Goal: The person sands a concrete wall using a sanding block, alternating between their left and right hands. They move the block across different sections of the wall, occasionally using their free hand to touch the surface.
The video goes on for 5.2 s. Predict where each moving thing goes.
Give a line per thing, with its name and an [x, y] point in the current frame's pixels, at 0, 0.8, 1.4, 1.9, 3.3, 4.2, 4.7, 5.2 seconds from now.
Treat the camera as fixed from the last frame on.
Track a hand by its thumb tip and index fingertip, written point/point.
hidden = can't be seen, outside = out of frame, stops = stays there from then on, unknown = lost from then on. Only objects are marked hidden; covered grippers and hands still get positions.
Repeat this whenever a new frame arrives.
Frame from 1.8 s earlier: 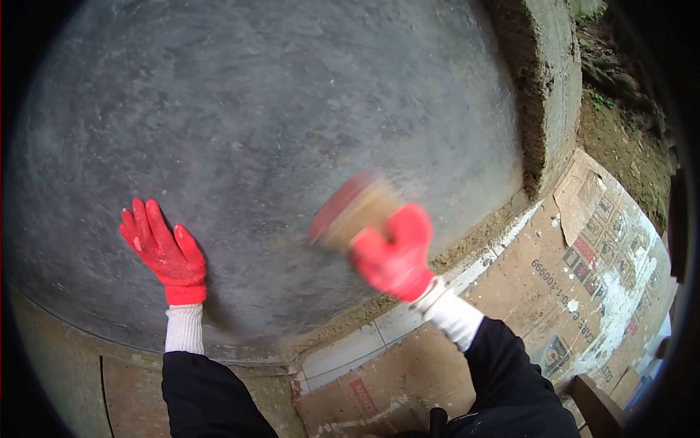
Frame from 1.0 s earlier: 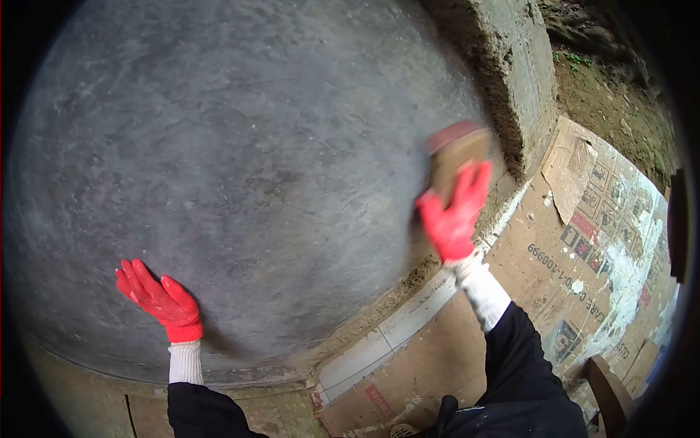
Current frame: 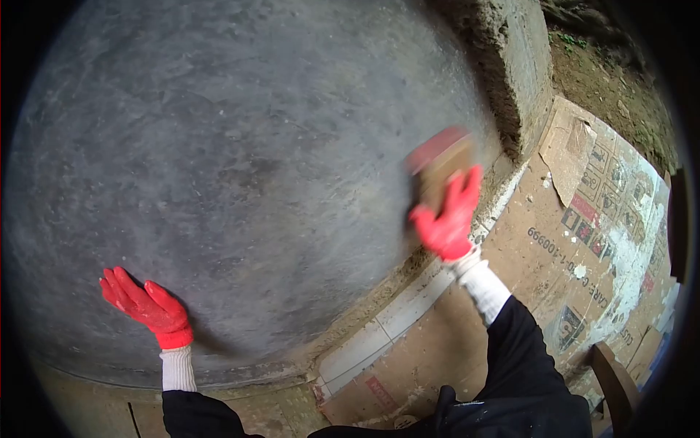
wooden sanding block: [442, 170] [342, 248] [330, 253] [314, 242] hidden [405, 98] outside outside
left hand: [145, 278]/[115, 263] [145, 278]/[116, 263] [145, 278]/[116, 262] [147, 277]/[117, 261] [158, 273]/[126, 259] [154, 275]/[121, 259] [148, 277]/[118, 260] [148, 277]/[119, 259]
right hand: [418, 206]/[438, 173] [375, 244]/[372, 218] [353, 265]/[334, 249] [336, 257]/[319, 244] unknown

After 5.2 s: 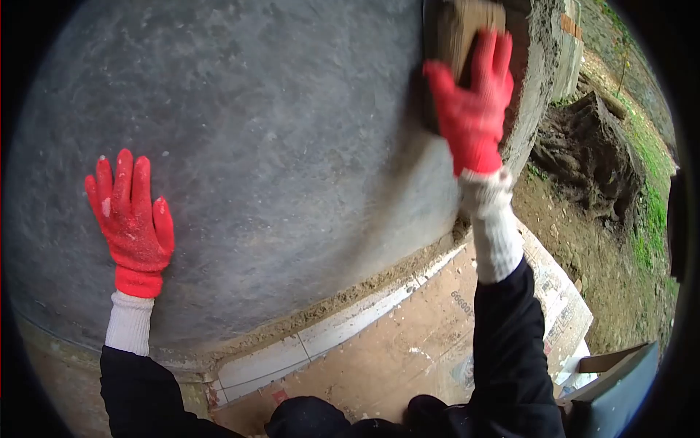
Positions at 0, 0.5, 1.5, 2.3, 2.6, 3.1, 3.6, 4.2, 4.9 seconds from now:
wooden sanding block: [467, 57] [439, 205] [434, 195] [434, 204] [454, 119] [454, 16] [430, 221] [424, 198] [407, 162]
right hand: [425, 77]/[481, 39] [411, 221]/[448, 197] [402, 214]/[443, 193] [404, 224]/[443, 193] [418, 150]/[463, 113] [419, 50]/[457, 8] [407, 232]/[438, 213] [389, 222]/[423, 197] [372, 193]/[404, 155]

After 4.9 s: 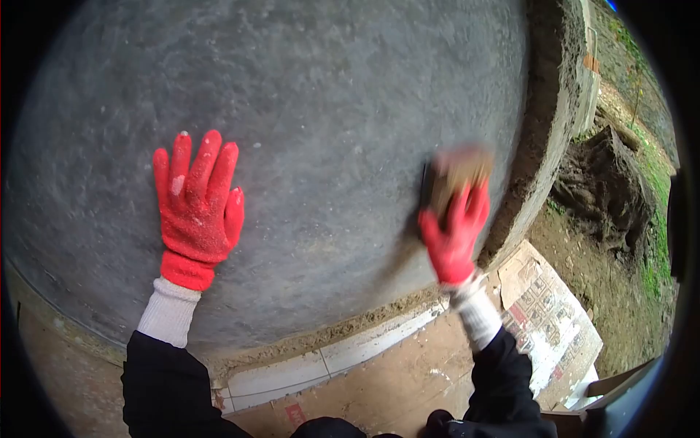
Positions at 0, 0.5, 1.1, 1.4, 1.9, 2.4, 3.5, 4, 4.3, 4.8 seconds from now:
wooden sanding block: [457, 188] [427, 271] [422, 277] [438, 69] [422, 206] [406, 281] [394, 284] [366, 116] [376, 288] [381, 292]
left hand: [227, 186]/[229, 140] [226, 183]/[230, 140] [227, 185]/[228, 140] [231, 187]/[231, 144] [234, 185]/[229, 144] [266, 251]/[249, 221] [310, 317]/[286, 293] [316, 319]/[294, 296] [311, 326]/[291, 303] [305, 325]/[284, 303]
right hand: [422, 214]/[457, 182] [404, 282]/[426, 268] [399, 293]/[419, 276] [400, 103]/[445, 52] [390, 241]/[414, 209] [389, 295]/[401, 278] [381, 298]/[389, 283] [339, 161]/[361, 103] [367, 306]/[369, 294] [365, 305]/[373, 290]

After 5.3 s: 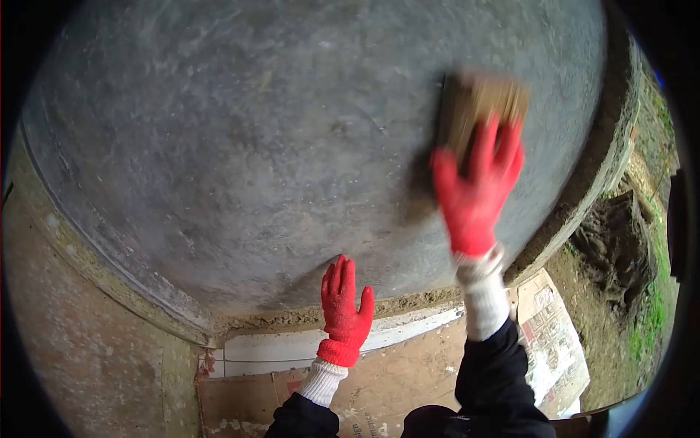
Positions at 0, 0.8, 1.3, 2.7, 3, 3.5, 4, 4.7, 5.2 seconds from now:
wooden sanding block: [479, 127] [402, 293] [384, 231] [361, 300] [379, 82] [306, 213] [335, 287] [270, 252] [302, 301]
left hand: [365, 287]/[348, 257] [324, 291]/[298, 263] [317, 290]/[292, 265] [280, 313]/[244, 295] [336, 319]/[306, 294] [321, 336]/[294, 313] [311, 343]/[285, 320] [294, 337]/[264, 317] [278, 340]/[246, 320]
right hand: [438, 162]/[477, 125] [394, 299]/[388, 290] [386, 255]/[387, 235] [362, 305]/[344, 305] [358, 131]/[367, 76] [323, 241]/[301, 221] [337, 296]/[323, 289] [294, 268]/[263, 257] [301, 297]/[285, 288]

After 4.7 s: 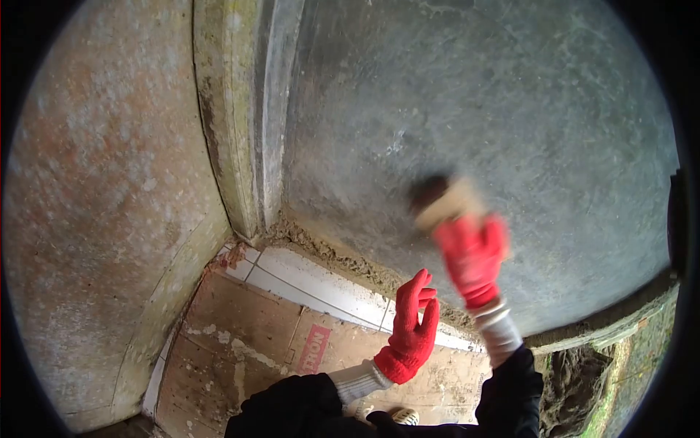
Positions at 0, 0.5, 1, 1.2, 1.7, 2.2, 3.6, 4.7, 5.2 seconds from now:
wooden sanding block: [453, 215] [414, 266] [411, 234] [413, 216] [383, 218] [356, 220] [409, 95] [475, 129] [479, 92]
left hand: [436, 301]/[424, 268] [435, 298]/[423, 265] [434, 299]/[421, 265] [422, 294]/[407, 261] [399, 279]/[376, 246] [375, 265]/[348, 233] [415, 174]/[383, 135] [476, 179]/[476, 134] [484, 145]/[484, 99]
right hand: [454, 240]/[454, 217] [413, 261]/[409, 245] [407, 256]/[409, 229] [411, 234]/[407, 212] [380, 224]/[376, 200] [352, 237]/[335, 211] [402, 154]/[405, 111] [558, 206]/[576, 188] [562, 207]/[576, 187]

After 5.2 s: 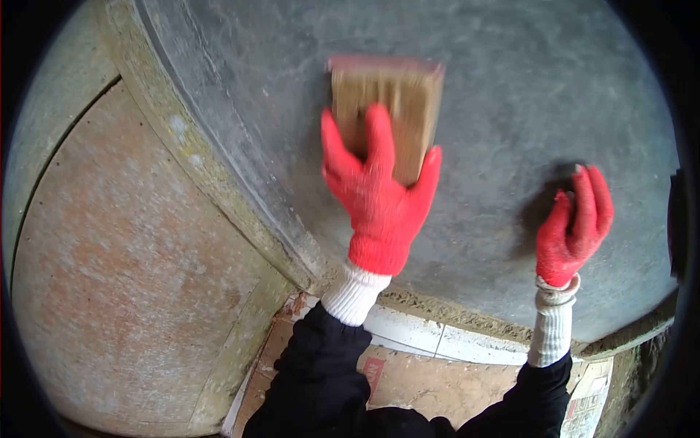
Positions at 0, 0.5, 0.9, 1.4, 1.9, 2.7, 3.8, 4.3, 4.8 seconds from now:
wooden sanding block: [384, 120] [321, 167] [353, 235] [350, 254] [334, 254] [311, 198] [318, 216] [331, 241] [341, 254]
left hand: [427, 169]/[381, 131] [358, 193]/[310, 169] [358, 235]/[337, 217] [369, 261]/[341, 245] [360, 259]/[329, 245] [342, 219]/[302, 198] [348, 229]/[308, 212] [360, 248]/[321, 238] [368, 260]/[330, 250]
right hand: [571, 197]/[575, 164] [562, 181]/[574, 149] [565, 175]/[581, 141] [565, 175]/[581, 142] [569, 172]/[580, 142] [568, 170]/[577, 140] [558, 169]/[570, 144] [559, 167]/[572, 145] [565, 166]/[579, 147]

